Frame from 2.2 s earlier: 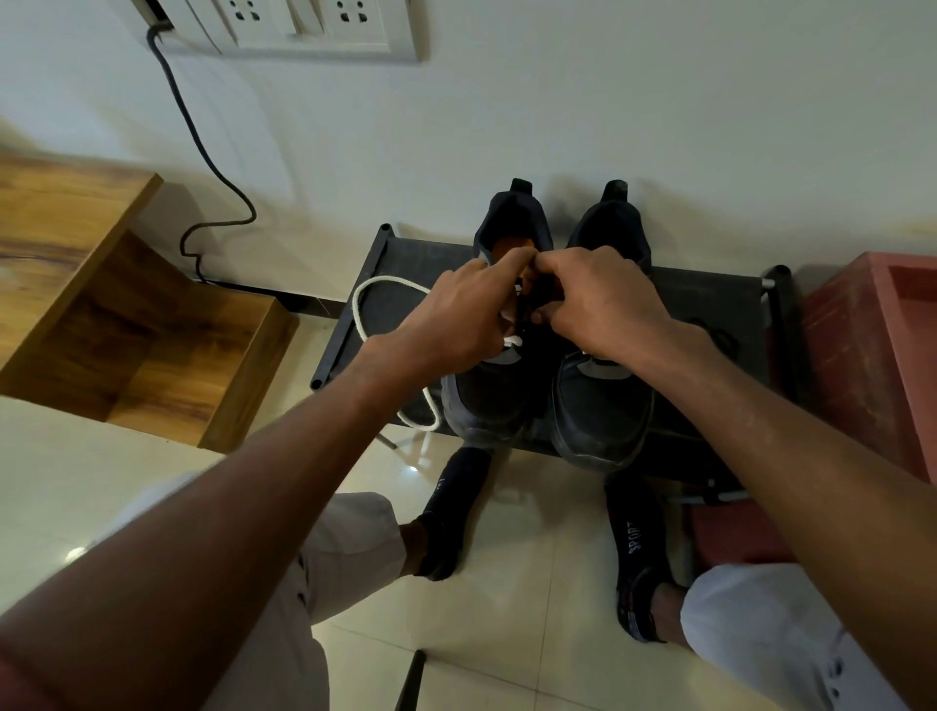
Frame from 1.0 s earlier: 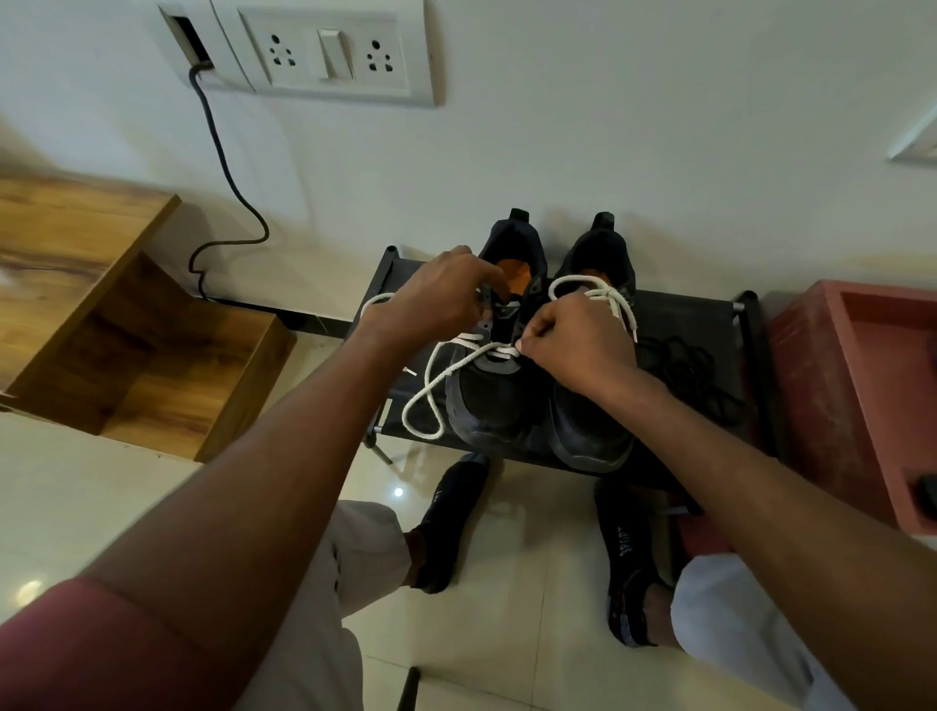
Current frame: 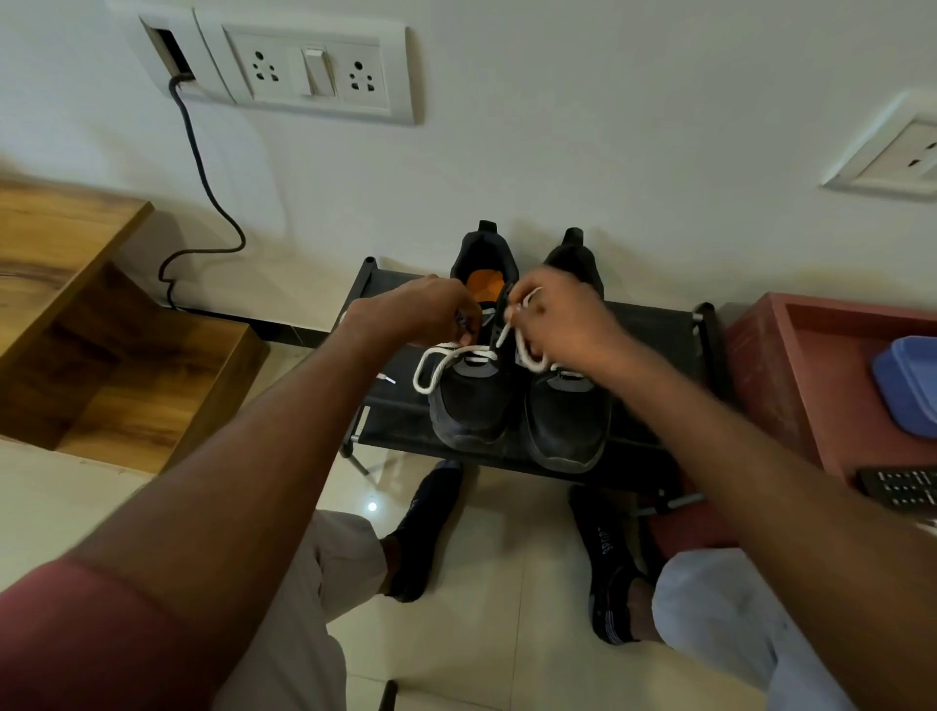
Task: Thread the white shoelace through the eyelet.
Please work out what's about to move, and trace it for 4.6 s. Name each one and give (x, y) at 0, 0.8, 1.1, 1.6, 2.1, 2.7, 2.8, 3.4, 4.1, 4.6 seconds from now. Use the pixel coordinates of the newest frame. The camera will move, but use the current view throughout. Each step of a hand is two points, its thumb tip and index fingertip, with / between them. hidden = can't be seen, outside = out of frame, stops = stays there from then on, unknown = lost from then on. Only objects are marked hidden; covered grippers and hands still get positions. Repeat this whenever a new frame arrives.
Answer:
white shoelace: (471, 350) (509, 331) (482, 353) (503, 340) (492, 338) (500, 339) (499, 337) (499, 334) (502, 347) (488, 350)
left hand: (462, 337)/(471, 338) (464, 339)/(473, 341) (463, 336)/(472, 337) (452, 346)/(481, 331) (451, 339)/(475, 286) (442, 341)/(456, 290) (440, 343)/(452, 290) (478, 225)/(487, 271) (459, 202)/(473, 217) (478, 270)/(475, 277)
right hand: (510, 311)/(516, 310) (538, 219)/(540, 240) (490, 356)/(511, 345) (525, 276)/(531, 285) (492, 339)/(516, 336) (555, 292)/(546, 293) (563, 293)/(554, 294) (523, 242)/(501, 267) (518, 284)/(498, 255) (489, 296)/(489, 290)

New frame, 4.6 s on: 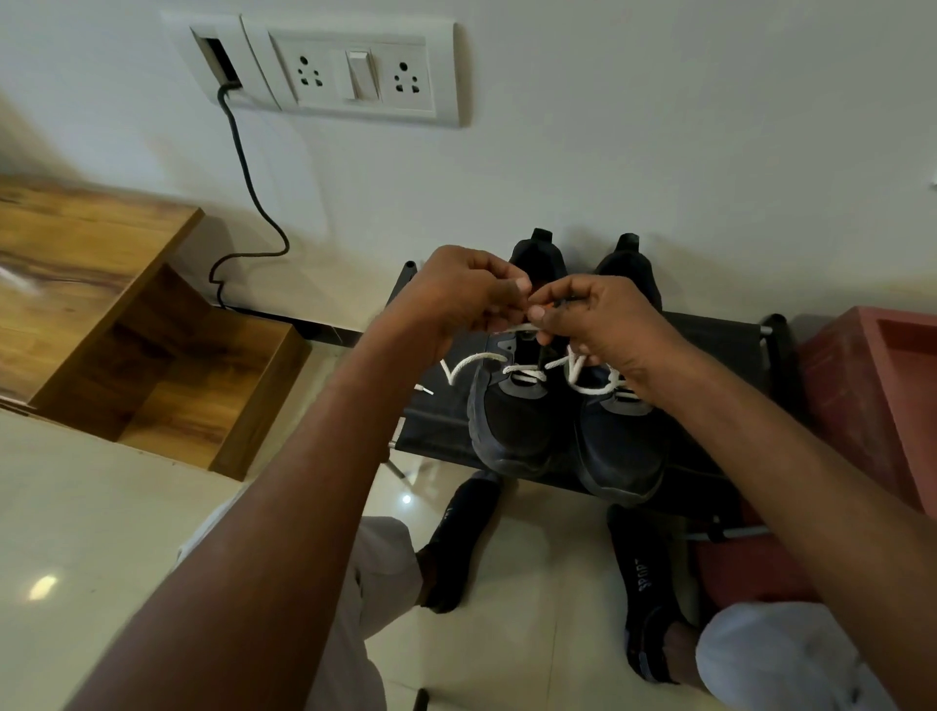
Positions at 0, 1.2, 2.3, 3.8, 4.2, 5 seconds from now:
white shoelace: (533, 369) (520, 371) (514, 371) (504, 354) (504, 346) (506, 341)
left hand: (525, 284)/(521, 290) (476, 320)/(529, 304) (479, 334)/(515, 303) (498, 259)/(477, 268) (506, 276)/(488, 295) (502, 227)/(490, 257)
right hand: (536, 312)/(536, 305) (530, 328)/(522, 322) (517, 343)/(508, 337) (509, 393)/(534, 312) stops

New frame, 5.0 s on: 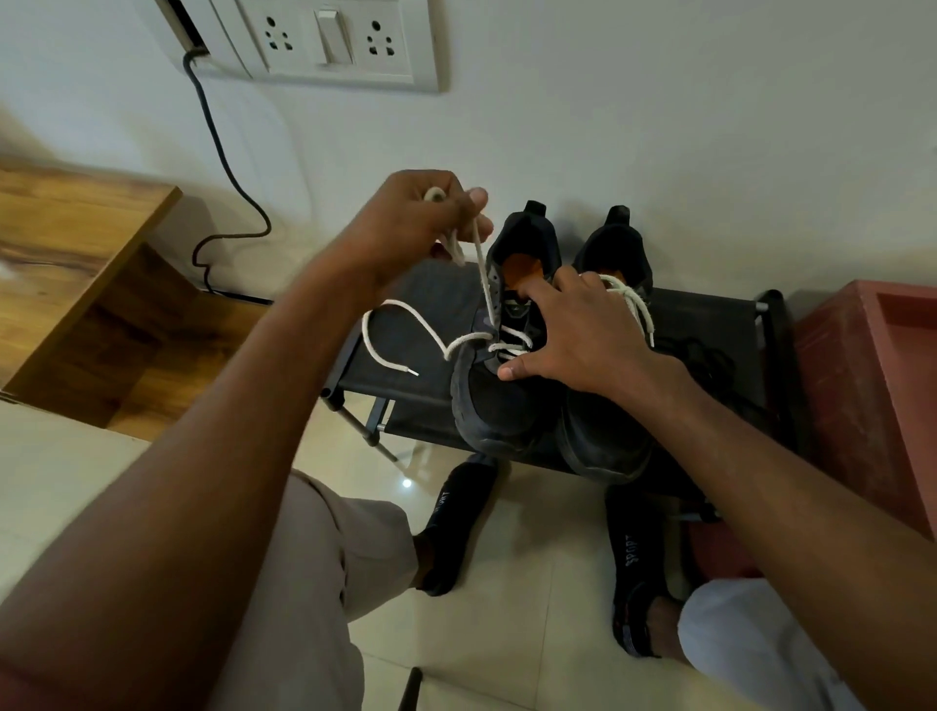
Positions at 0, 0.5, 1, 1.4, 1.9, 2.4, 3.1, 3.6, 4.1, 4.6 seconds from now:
white shoelace: (488, 320) (477, 301) (496, 326) (488, 313) (468, 328) (463, 342) (497, 348) (484, 351) (481, 366) (485, 374)
left hand: (481, 198)/(469, 230) (443, 247)/(421, 261) (480, 245)/(457, 229) (489, 257)/(470, 286) (499, 292)/(503, 292) (500, 303)/(494, 309) (510, 317)/(521, 318) (522, 324)/(526, 324) (517, 323)/(516, 336) (526, 322)/(500, 326)
right hand: (497, 372)/(525, 288) (459, 345)/(480, 344) (556, 219)/(557, 225) (664, 116)/(642, 101) (542, 269)/(537, 268) (552, 311)/(521, 280) (563, 312)/(525, 298) (565, 312)/(526, 294) (563, 316)/(528, 292) (565, 320)/(537, 284)

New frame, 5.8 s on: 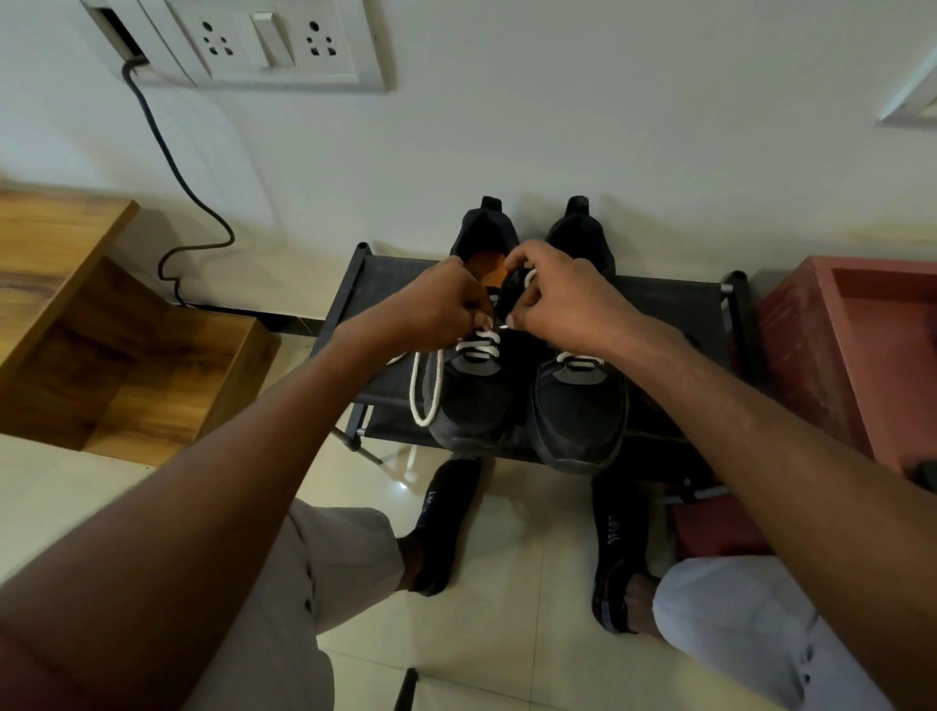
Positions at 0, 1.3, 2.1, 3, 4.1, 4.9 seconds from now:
left hand: (475, 321)/(482, 333) (431, 294)/(482, 299) (441, 327)/(450, 276) (472, 238)/(462, 263) (418, 301)/(466, 282) (422, 307)/(439, 303)
right hand: (513, 319)/(506, 274) (499, 284)/(505, 283) (505, 326)/(517, 324) (453, 293)/(476, 243) (485, 295)/(475, 296) (472, 303)/(462, 306)

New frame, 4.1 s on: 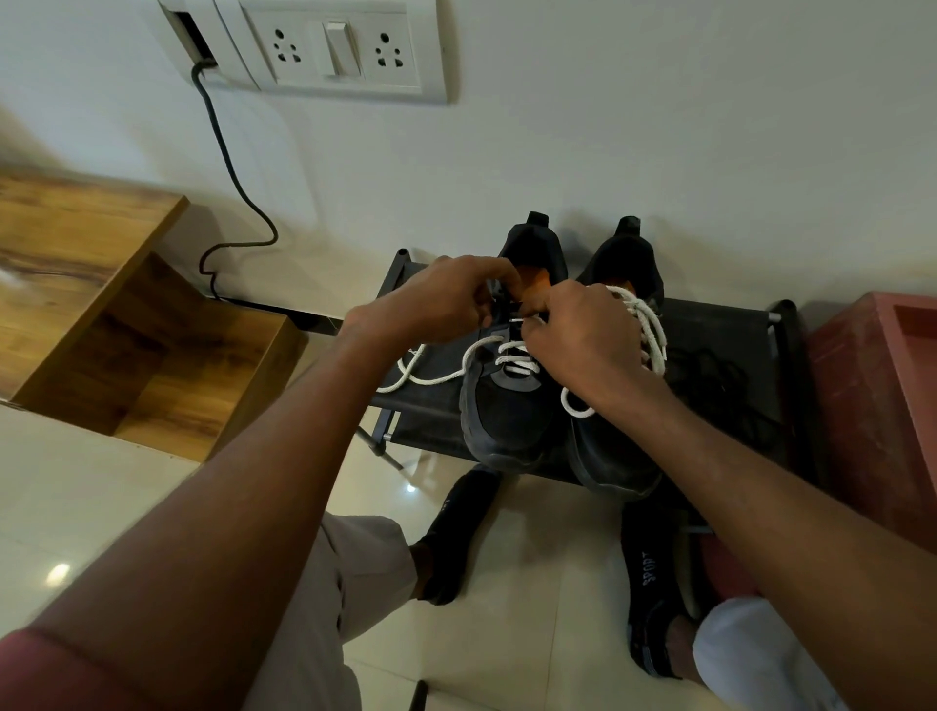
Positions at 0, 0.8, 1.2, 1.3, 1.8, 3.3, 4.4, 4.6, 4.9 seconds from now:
white shoelace: (511, 353) (509, 352) (508, 351) (510, 348) (509, 338) (489, 341) (512, 328) (508, 337) (501, 331)
left hand: (465, 314)/(513, 298) (467, 320)/(484, 316) (508, 334)/(483, 325) (509, 329)/(482, 323) (493, 197)/(479, 204) (496, 292)/(482, 315) (524, 178)/(543, 204) (541, 217)/(537, 267) (476, 319)/(464, 323)
right hand: (532, 312)/(521, 312) (518, 318)/(507, 320) (503, 355)/(515, 312) (506, 370)/(524, 304) (513, 374)/(540, 302) (512, 375)/(542, 305) (651, 176)/(646, 148) (659, 177)/(643, 158) (588, 255)/(572, 242)

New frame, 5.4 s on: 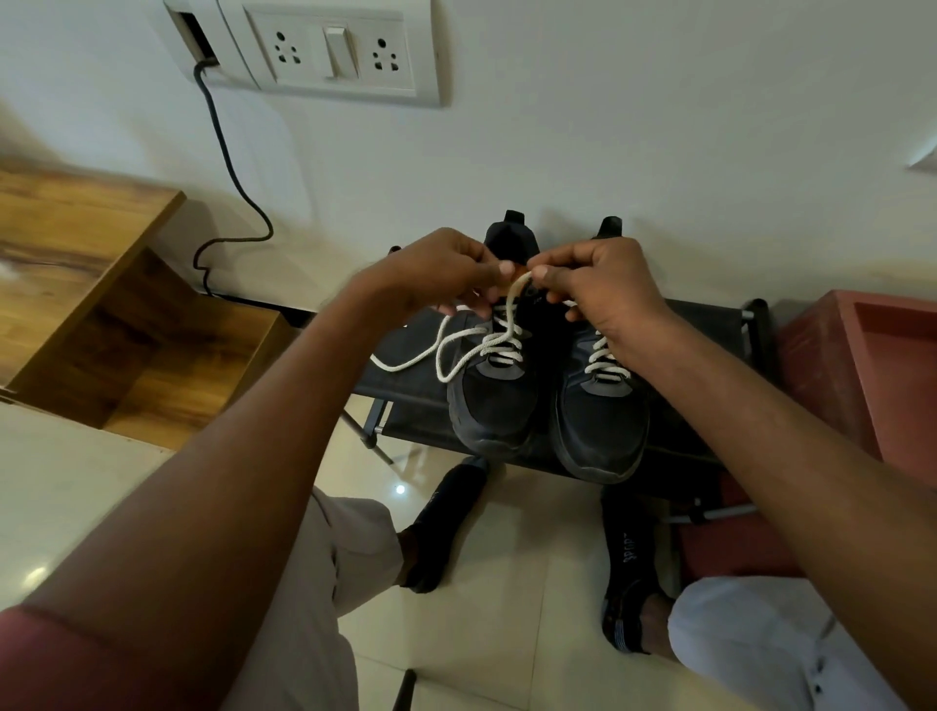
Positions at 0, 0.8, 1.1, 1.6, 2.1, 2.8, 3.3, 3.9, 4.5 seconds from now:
white shoelace: (489, 340) (481, 343) (489, 349) (489, 350) (496, 356) (493, 355) (507, 365) stops
left hand: (511, 267)/(504, 282) (494, 298)/(493, 298) (491, 312)/(506, 315) (495, 305)/(510, 316) (505, 305)/(513, 314) (513, 314)/(525, 324) (513, 305)/(526, 316) (510, 305)/(505, 324) (517, 308)/(522, 327)
right hand: (540, 272)/(528, 265) (550, 306)/(508, 278) (553, 304)/(514, 288) (550, 308)/(515, 288) (538, 307)/(518, 291) (557, 312)/(521, 295) (563, 313)/(521, 294) (551, 309)/(514, 288) (560, 322)/(517, 289)

